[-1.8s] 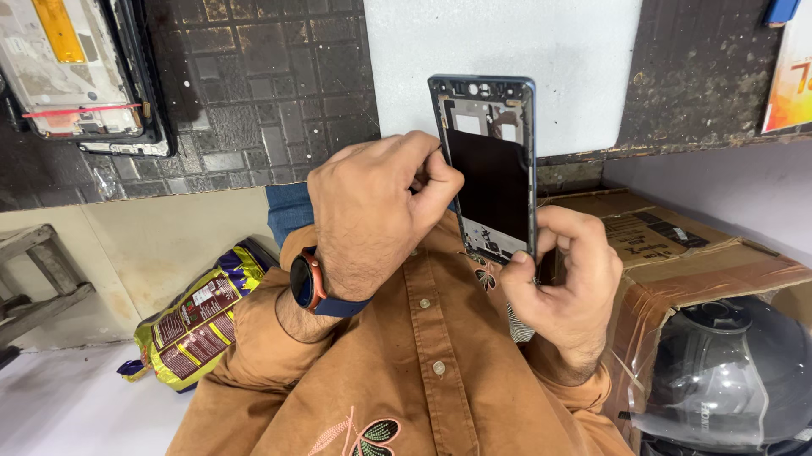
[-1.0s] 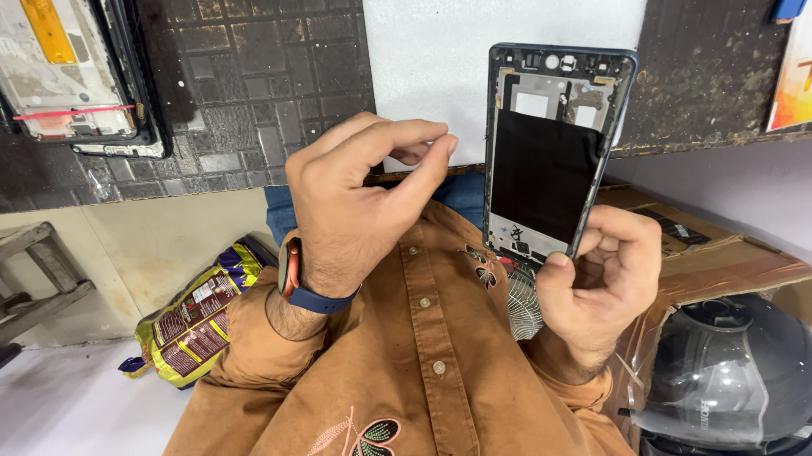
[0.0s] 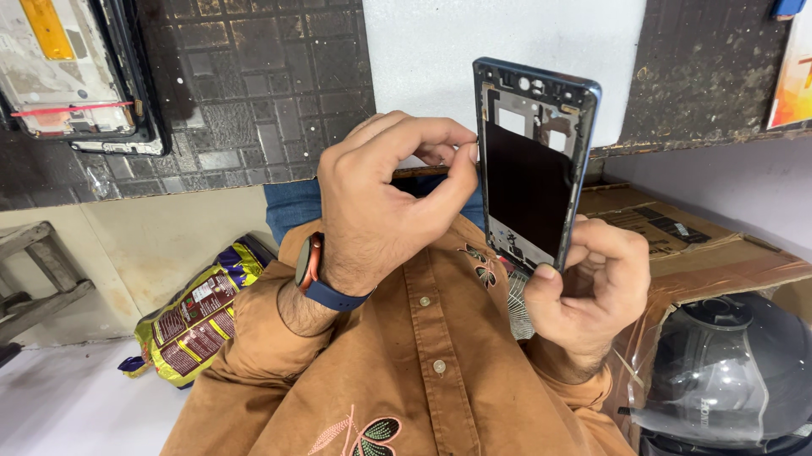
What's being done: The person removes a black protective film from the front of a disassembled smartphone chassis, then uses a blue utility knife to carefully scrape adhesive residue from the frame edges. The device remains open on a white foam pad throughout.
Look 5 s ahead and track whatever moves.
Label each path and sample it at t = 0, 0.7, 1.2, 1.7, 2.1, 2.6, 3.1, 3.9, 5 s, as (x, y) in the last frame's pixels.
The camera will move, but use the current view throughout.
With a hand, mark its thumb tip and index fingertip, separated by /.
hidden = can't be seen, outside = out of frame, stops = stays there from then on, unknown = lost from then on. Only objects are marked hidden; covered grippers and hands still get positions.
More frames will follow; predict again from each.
blue-edged smartphone chassis: (530, 175) (521, 168) (562, 167) (576, 171) (567, 176) (548, 174) (572, 172) (510, 143) (534, 159)
left hand: (466, 148)/(463, 135) (440, 136)/(431, 135) (366, 84)/(351, 87) (496, 158)/(490, 138) (485, 156)/(483, 140) (472, 156)/(464, 148) (412, 116)/(400, 119) (199, 110)/(246, 136) (452, 154)/(446, 144)
right hand: (543, 257)/(581, 230) (549, 243)/(575, 218) (586, 242)/(602, 219) (591, 254)/(608, 228) (574, 256)/(598, 237) (568, 248)/(593, 229) (585, 247)/(605, 229) (560, 196)/(557, 173) (575, 221)/(573, 195)

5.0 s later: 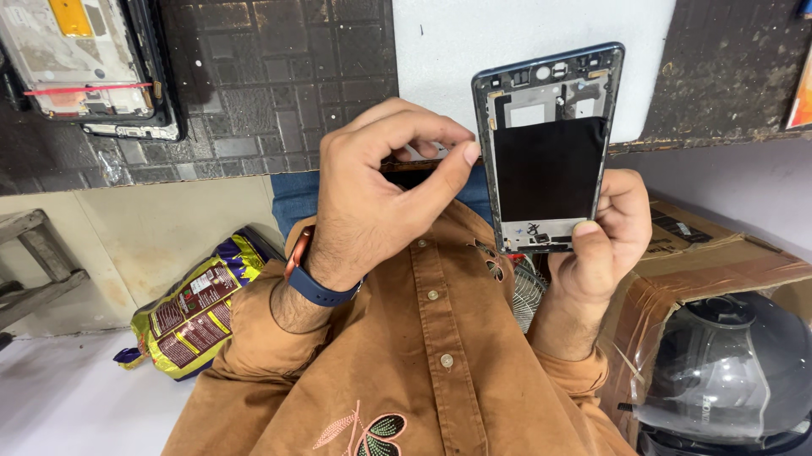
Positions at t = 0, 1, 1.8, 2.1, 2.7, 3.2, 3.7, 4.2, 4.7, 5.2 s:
blue-edged smartphone chassis: (547, 155) (525, 177) (548, 179) (554, 176) (522, 186) (546, 185) (572, 169) (495, 140) (512, 126) (478, 131)
left hand: (471, 146)/(466, 135) (463, 146)/(460, 140) (473, 156)/(465, 152) (476, 151)/(464, 150) (464, 159)/(456, 146) (464, 155)/(455, 151) (465, 157)/(483, 125) (358, 133)/(464, 106) (451, 36)/(487, 106) outside/(485, 37)
right hand: (587, 218)/(585, 192) (551, 253)/(579, 224) (572, 252)/(590, 229) (570, 247)/(587, 220) (549, 260)/(575, 232) (570, 262)/(590, 233) (559, 254)/(595, 232) (494, 239)/(504, 234) (476, 234)/(485, 207) (507, 167)/(524, 129)

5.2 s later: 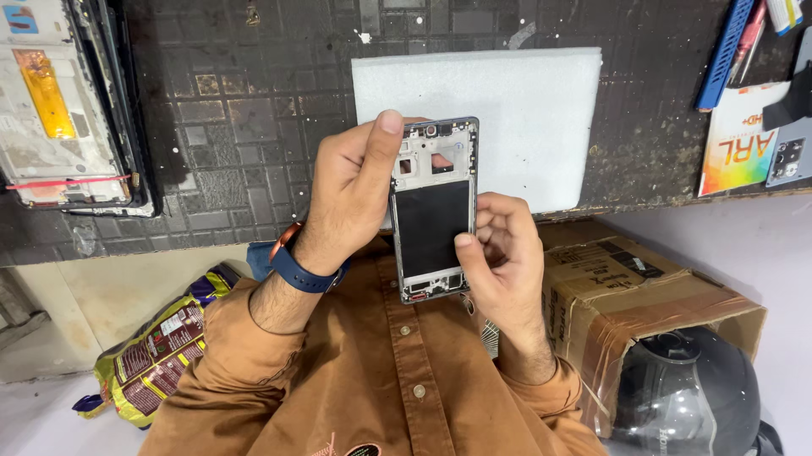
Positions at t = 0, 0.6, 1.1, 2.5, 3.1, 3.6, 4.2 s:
left hand: (391, 117)/(436, 135) (392, 116)/(439, 134) (394, 121)/(438, 130) (376, 114)/(432, 131) (367, 110)/(432, 128) (403, 120)/(433, 123) (402, 125)/(441, 120)
right hand: (462, 234)/(475, 202) (460, 235)/(478, 207) (457, 237)/(473, 213) (453, 234)/(458, 213) (458, 236)/(461, 215) (461, 238)/(464, 212) (479, 232)/(494, 190)

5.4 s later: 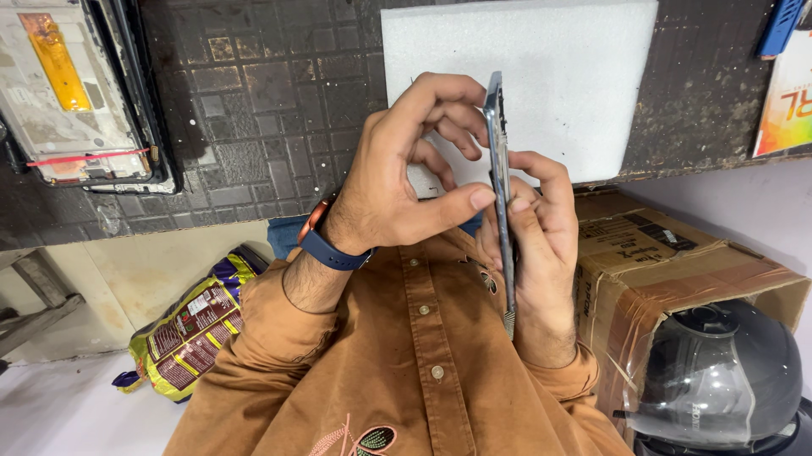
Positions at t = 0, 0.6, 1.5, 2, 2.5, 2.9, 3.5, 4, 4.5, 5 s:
blue-edged smartphone chassis: (501, 193) (506, 196) (493, 205) (480, 202) (479, 210) (481, 213) (492, 181) (555, 137) (591, 45) (549, 72)
left hand: (487, 192)/(476, 102) (492, 184)/(469, 106) (493, 174)/(471, 137) (477, 161)/(459, 148) (475, 167)/(460, 155) (463, 156)/(448, 155) (451, 138)/(431, 154) (430, 126)/(443, 113) (430, 126)/(439, 122) (478, 185)/(412, 41)
right hand: (522, 192)/(510, 158) (517, 190)/(504, 163) (502, 186)/(446, 193) (509, 199)/(444, 224) (510, 209)/(458, 241) (595, 229)/(498, 209) (608, 178)/(617, 152) (673, 141)/(652, 127) (659, 89)/(646, 82) (591, 107)/(597, 119)

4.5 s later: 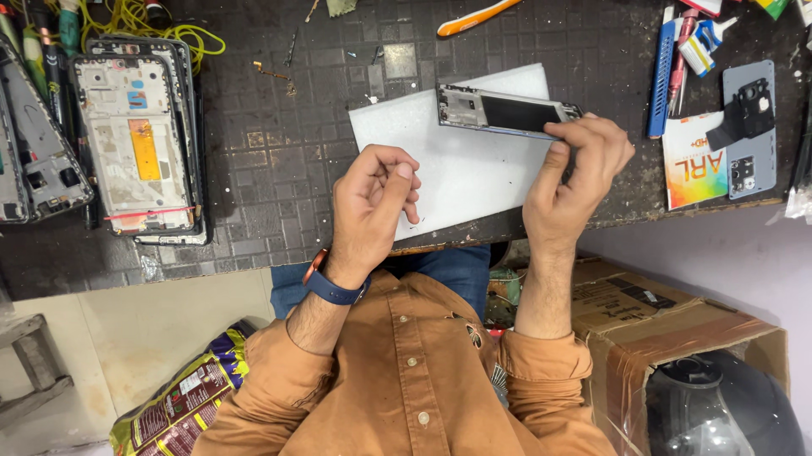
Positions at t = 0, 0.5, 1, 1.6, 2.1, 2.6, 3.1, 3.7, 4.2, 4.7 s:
blue-edged smartphone chassis: (510, 114) (487, 133) (464, 143) (453, 156) (460, 156) (459, 157) (459, 155) (458, 156) (453, 155) (452, 154)
left hand: (407, 170)/(413, 169) (445, 211)/(390, 115) (440, 201)/(398, 118) (436, 201)/(390, 118) (443, 208)/(406, 116) (442, 205)/(409, 114) (443, 205)/(411, 116) (443, 204)/(409, 115) (443, 201)/(408, 113) (443, 199)/(403, 117)
right hand: (559, 137)/(551, 134) (520, 154)/(525, 162) (489, 166)/(505, 162) (477, 182)/(499, 159) (455, 197)/(491, 120) (452, 194)/(483, 114) (465, 193)/(482, 113) (456, 194)/(482, 116) (460, 193)/(480, 115) (473, 187)/(484, 119)

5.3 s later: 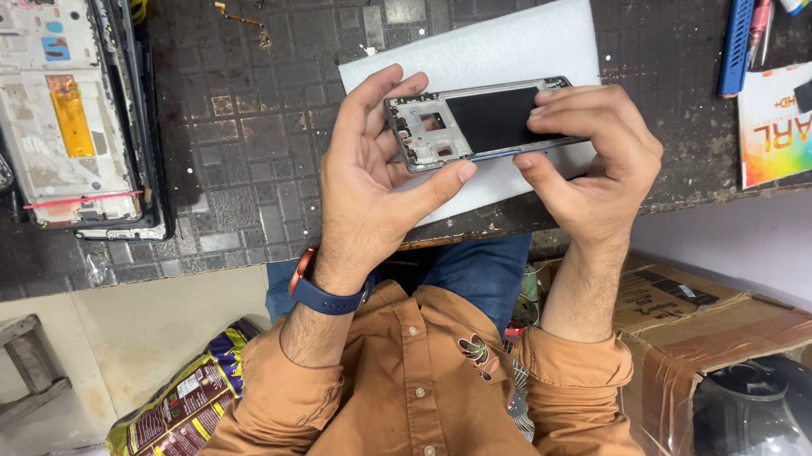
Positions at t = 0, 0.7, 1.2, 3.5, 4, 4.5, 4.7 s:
blue-edged smartphone chassis: (480, 123) (506, 120) (517, 185) stops
left hand: (466, 170)/(398, 66) (463, 170)/(440, 103) (474, 197)/(471, 172) (461, 197)/(471, 170) (455, 202)/(466, 179) stops
right hand: (507, 149)/(543, 121) (535, 146)/(564, 133) (655, 71)/(600, 38) unknown

